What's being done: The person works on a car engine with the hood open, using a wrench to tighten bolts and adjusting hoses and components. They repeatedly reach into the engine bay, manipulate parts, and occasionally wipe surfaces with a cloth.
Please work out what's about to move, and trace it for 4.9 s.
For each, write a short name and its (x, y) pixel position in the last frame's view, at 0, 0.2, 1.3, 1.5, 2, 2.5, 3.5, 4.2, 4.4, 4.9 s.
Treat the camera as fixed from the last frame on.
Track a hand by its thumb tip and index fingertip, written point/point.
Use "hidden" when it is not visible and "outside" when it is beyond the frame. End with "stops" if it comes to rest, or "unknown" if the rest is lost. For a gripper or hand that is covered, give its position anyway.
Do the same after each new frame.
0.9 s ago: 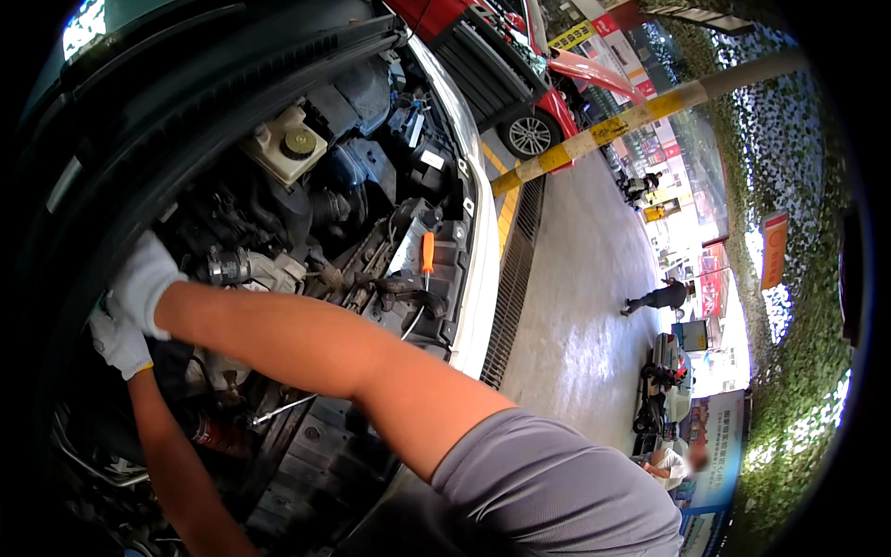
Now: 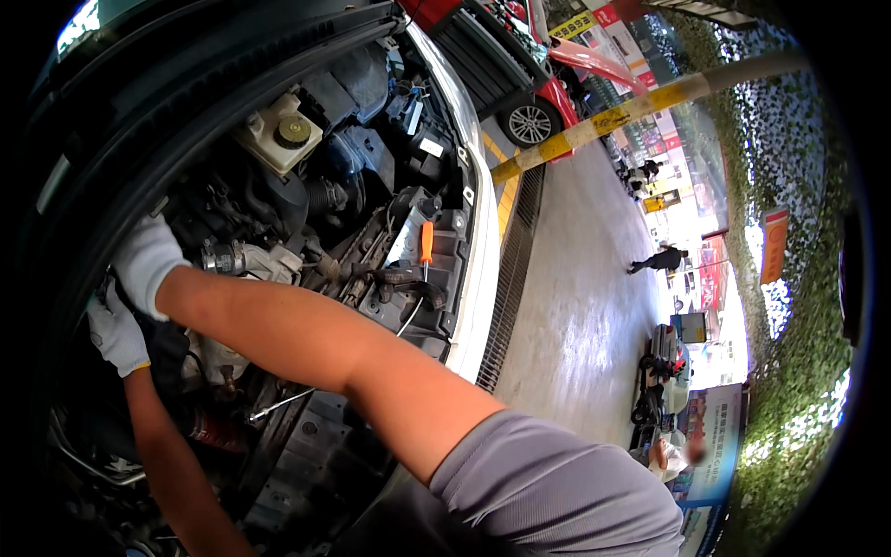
ratchet wrench with black handle: hidden hidden hidden hidden hidden (114, 284) hidden (142, 311) (221, 321) (353, 306)
right hand: (136, 286)/(131, 262) (118, 295)/(110, 269) (110, 273)/(111, 239) (122, 289)/(113, 257) (127, 299)/(119, 274) (135, 280)/(127, 254) (109, 287)/(115, 275) (134, 336)/(164, 315) (223, 348)/(237, 311) (346, 319)/(353, 295)

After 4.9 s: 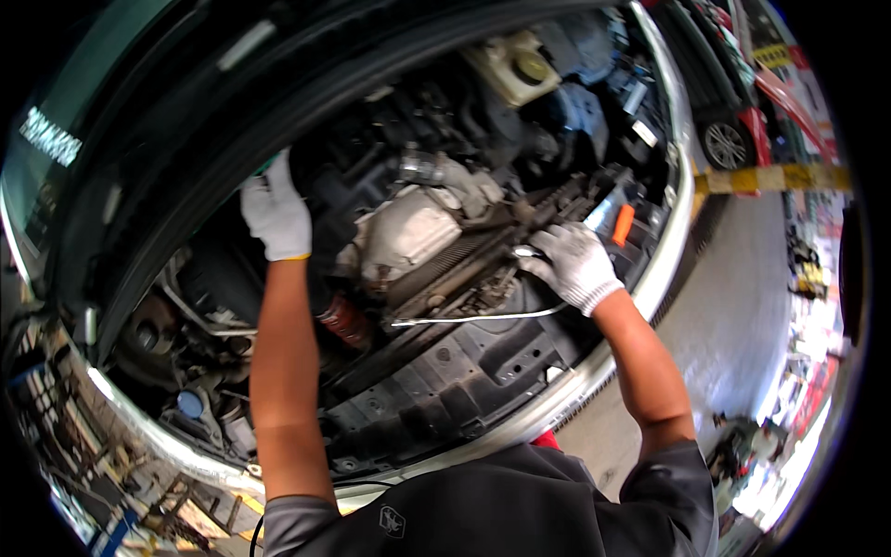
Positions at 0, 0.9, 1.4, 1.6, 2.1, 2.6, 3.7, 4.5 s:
ratchet wrench with black handle: (537, 255) (544, 297) (541, 293) (544, 299) (577, 297) stops
metal socket: hidden (262, 209) (292, 234) (298, 193) (269, 225) hidden hidden hidden
left hand: (279, 152)/(279, 144) (274, 172)/(270, 169) (309, 198)/(289, 186) (314, 165)/(302, 151) (284, 191)/(267, 181) (299, 152)/(287, 142) (317, 137)/(307, 137) (311, 145)/(305, 131)
right hand: (524, 265)/(538, 245) (545, 292)/(543, 284) (540, 295)/(535, 276) (539, 299)/(534, 274) (320, 161)/(327, 134) (352, 158)/(356, 154) (339, 170)/(341, 156) (344, 169)/(343, 153)

